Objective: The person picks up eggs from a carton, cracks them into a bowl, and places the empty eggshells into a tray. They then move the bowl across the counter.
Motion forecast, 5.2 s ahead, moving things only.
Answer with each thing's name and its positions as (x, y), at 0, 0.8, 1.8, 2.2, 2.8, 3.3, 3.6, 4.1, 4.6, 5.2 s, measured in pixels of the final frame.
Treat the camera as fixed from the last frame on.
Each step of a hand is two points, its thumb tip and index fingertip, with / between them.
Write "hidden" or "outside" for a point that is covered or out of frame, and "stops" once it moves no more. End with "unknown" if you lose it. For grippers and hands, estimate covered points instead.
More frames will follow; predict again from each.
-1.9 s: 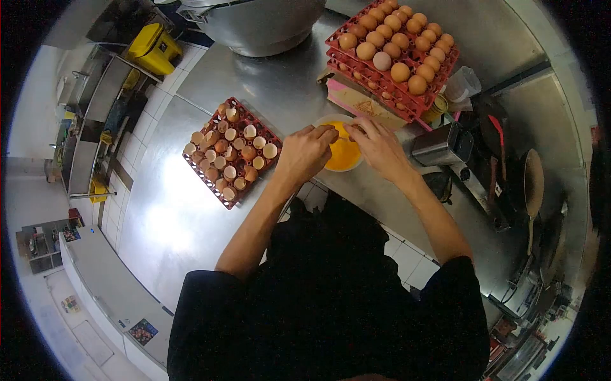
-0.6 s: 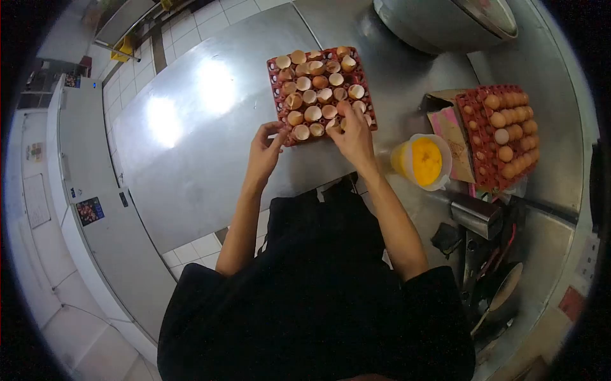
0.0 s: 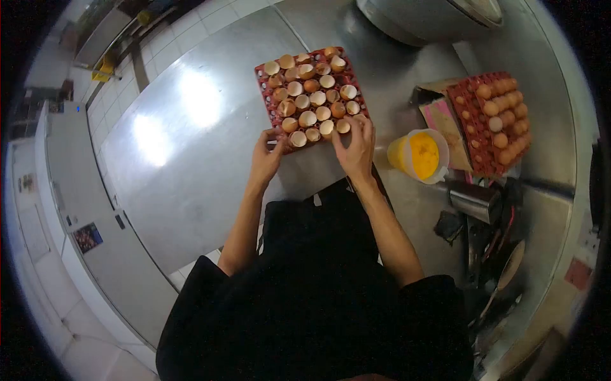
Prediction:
cracked brown eggshell: (343, 126) hidden (374, 124) stops
brown egg: (505, 157) (506, 158) (453, 175) (449, 173) (448, 172) (441, 161) (440, 162) (437, 151) (492, 168) (500, 162)
left hand: (285, 138)/(281, 132) (408, 137)/(411, 119) (428, 160)/(432, 145) (428, 159)/(431, 144) (427, 158)/(430, 143) (440, 170)/(449, 154) (440, 168)/(444, 152) (434, 156)/(445, 146) (476, 175)/(482, 154) (440, 168)/(436, 150)
right hand: (337, 131)/(349, 116) (502, 162)/(515, 161) (450, 180)/(459, 168) (443, 180)/(454, 166) (442, 180)/(453, 166) (437, 165)/(436, 152) (438, 168)/(438, 154) (447, 171)/(453, 153) (485, 174)/(498, 163) (498, 147)/(509, 137)

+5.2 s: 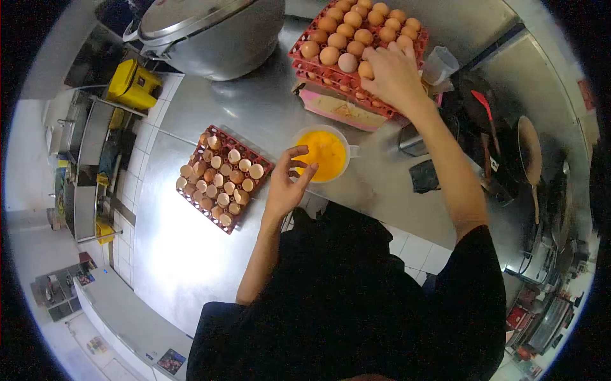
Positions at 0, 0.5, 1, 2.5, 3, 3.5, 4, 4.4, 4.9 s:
brown egg: (378, 94) (388, 79) stops
brown egg: (367, 70) (354, 144) (349, 152) (322, 155) (323, 154) (308, 151) (335, 142) (372, 65) (369, 67)
left hand: (316, 165)/(306, 150) (318, 168)/(309, 151) (317, 169)/(310, 153) (319, 163)/(313, 147) (318, 162)/(314, 145) (305, 161)/(303, 142) (324, 151)/(317, 134) (314, 156)/(305, 141) (302, 159)/(296, 148)
right hand: (368, 80)/(369, 57) (347, 152)/(347, 134) (346, 161)/(344, 140) (322, 163)/(318, 147) (323, 161)/(318, 145) (341, 155)/(327, 138) (330, 156)/(331, 130) (366, 76)/(379, 53) (346, 67)/(342, 48)

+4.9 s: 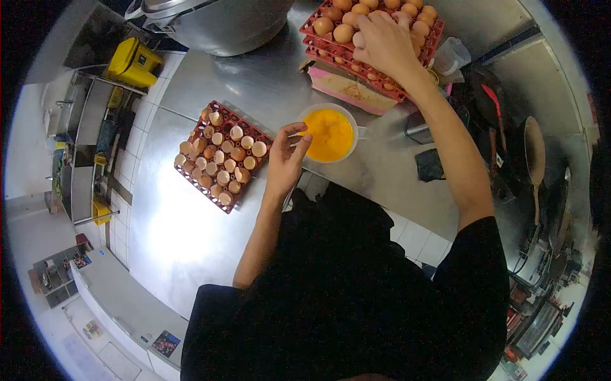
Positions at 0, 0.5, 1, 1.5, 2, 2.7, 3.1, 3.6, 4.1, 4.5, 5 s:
pale pinkish egg: (360, 40) (370, 126) (355, 134) (327, 138) (328, 138) (328, 128) (356, 74) (358, 61) (360, 49) (361, 42) (361, 42)
brown egg: (343, 33) (343, 33) (343, 33) (343, 33) (343, 33) (343, 33) (343, 33) (341, 33) (341, 20) (370, 122) (360, 129)
left hand: (310, 137)/(304, 125) (318, 142)/(309, 129) (319, 142)/(311, 129) (326, 149)/(324, 128) (328, 151)/(322, 130) (323, 139)/(315, 122) (330, 127)/(316, 103) (302, 141)/(291, 125) (303, 139)/(296, 127) (316, 139)/(311, 126) (314, 138)/(310, 126)
right hand: (360, 46)/(358, 27) (364, 128)/(362, 115) (356, 143)/(351, 123) (328, 140)/(325, 129) (328, 145)/(323, 132) (341, 142)/(337, 118) (353, 88)/(355, 63) (346, 41)/(339, 21) (335, 34)/(338, 7) (363, 129)/(363, 111) (356, 140)/(356, 118)

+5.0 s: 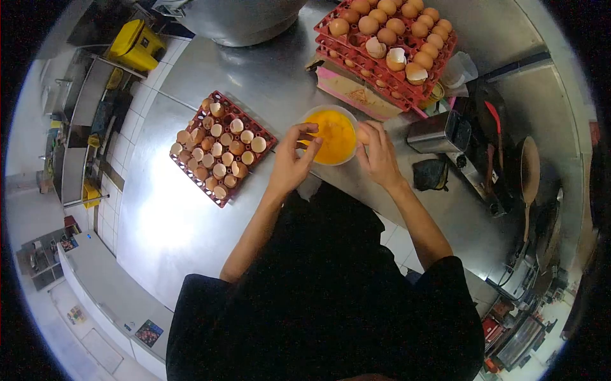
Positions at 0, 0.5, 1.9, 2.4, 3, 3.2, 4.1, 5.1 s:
brown egg: (364, 134) (359, 134) (328, 129) (347, 123) hidden hidden hidden hidden
left hand: (319, 139)/(316, 127) (324, 143)/(319, 125) (312, 141)/(312, 122) (333, 134)/(324, 117) (314, 144)/(309, 129) (309, 147)/(303, 132) (315, 144)/(309, 132) (315, 148)/(309, 134)
right hand: (359, 145)/(362, 124) (356, 143)/(359, 123) (355, 140)/(346, 124) (341, 139)/(345, 111) (344, 31)/(336, 24) (335, 23)/(331, 22) (349, 25)/(335, 21) (348, 26)/(332, 16)

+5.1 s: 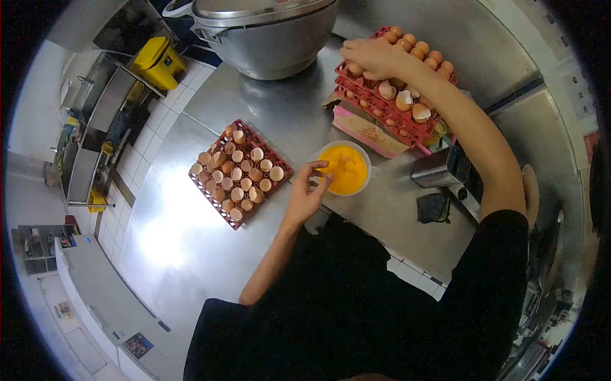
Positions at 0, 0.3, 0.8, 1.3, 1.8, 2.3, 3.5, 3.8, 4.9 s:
brown egg: (355, 69) (365, 90) (372, 168) (356, 172) (345, 170) (344, 169) (345, 169) (336, 163) (396, 93)
left hand: (331, 178)/(326, 166) (331, 176)/(326, 164) (333, 178)/(329, 167) (343, 177)/(343, 157) (344, 176)/(345, 160) (341, 175)/(341, 159) (344, 178)/(342, 158) (328, 173)/(332, 156) (359, 120)/(363, 93)
right hand: (364, 70)/(351, 60) (363, 106)/(361, 77) (368, 176)/(369, 158) (352, 177)/(354, 158) (346, 171)/(341, 170) (342, 173)/(343, 169) (350, 176)/(345, 162) (366, 167)/(359, 147) (401, 100)/(411, 104)

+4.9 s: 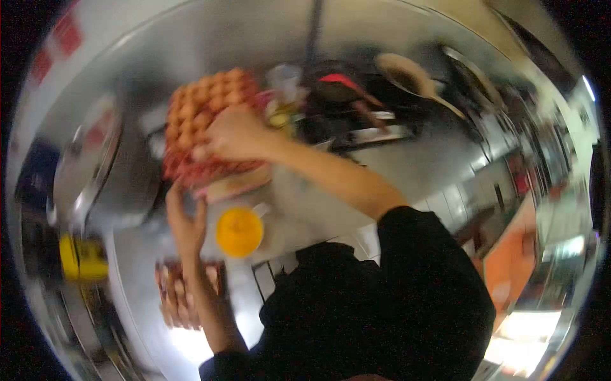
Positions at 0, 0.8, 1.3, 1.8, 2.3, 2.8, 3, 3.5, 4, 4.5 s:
brown egg: (238, 137) (238, 137) (238, 137) (238, 137) (238, 137) (237, 137) (240, 137) (244, 137) (175, 214) (166, 289)
brown egg: hidden hidden (178, 153) (185, 300) hidden hidden hidden hidden hidden hidden
pale pinkish egg: hidden hidden (166, 290) (189, 313) hidden hidden hidden hidden hidden hidden
left hand: (200, 197)/(183, 178) (220, 154)/(201, 127) (169, 284)/(160, 283) (193, 311)/(183, 311) (191, 310)/(175, 307) (188, 246)/(174, 237) (204, 215)/(193, 202) (231, 283)/(220, 277) (225, 312)/(214, 308) (236, 329)/(224, 327)
right hand: (206, 154)/(220, 144) (221, 153)/(224, 146) (186, 168)/(184, 152) (193, 301)/(187, 299) (185, 293)/(174, 290) (236, 131)/(217, 130) (243, 145)/(226, 139) (241, 151)/(226, 139) (172, 236)/(160, 231) (181, 296)/(165, 291)

